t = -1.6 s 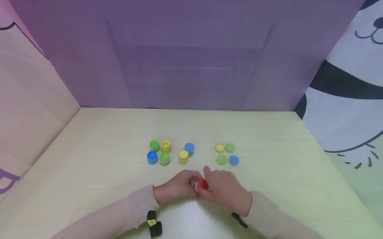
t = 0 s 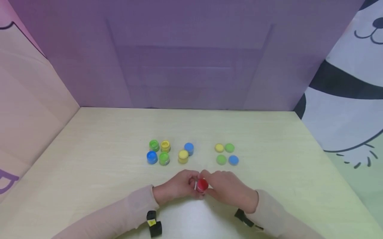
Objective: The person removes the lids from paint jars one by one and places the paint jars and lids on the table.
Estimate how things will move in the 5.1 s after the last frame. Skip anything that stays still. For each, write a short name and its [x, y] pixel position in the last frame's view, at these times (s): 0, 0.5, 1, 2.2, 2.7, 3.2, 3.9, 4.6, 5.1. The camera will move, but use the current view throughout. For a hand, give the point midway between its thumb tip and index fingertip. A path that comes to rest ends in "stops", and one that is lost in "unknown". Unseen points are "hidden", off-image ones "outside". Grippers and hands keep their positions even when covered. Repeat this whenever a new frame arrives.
red paint jar: [199, 188] [199, 187] [199, 187] [200, 187] [201, 187] [194, 183] [174, 175] [162, 174] [161, 172]
red lid: [203, 185] [203, 185] [203, 184] [203, 183] [208, 181] [216, 177] [224, 172] stops
left hand: [206, 190] [204, 189] [204, 190] [205, 191] [206, 190] [198, 187] [178, 177] [167, 175] [165, 173]
right hand: [204, 187] [202, 190] [203, 188] [205, 187] [211, 183] [217, 179] [225, 172] [226, 173] [218, 170]

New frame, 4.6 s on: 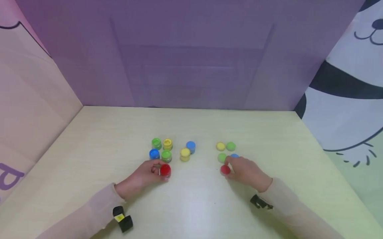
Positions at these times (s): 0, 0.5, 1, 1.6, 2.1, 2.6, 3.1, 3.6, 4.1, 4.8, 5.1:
yellow paint jar: [185, 157] [185, 157] [185, 157] [185, 157] [185, 157] [187, 162] [196, 173] [204, 181] stops
yellow lid: [186, 152] [186, 152] [186, 152] [185, 152] [185, 153] [187, 158] [196, 170] [204, 178] stops
left hand: [169, 173] [167, 171] [167, 169] [167, 169] [165, 168] [166, 166] [180, 174] [197, 181] [205, 183] stops
right hand: [227, 171] [220, 169] [195, 160] [184, 154] [185, 154] [188, 160] [197, 171] [204, 179] [206, 182] stops

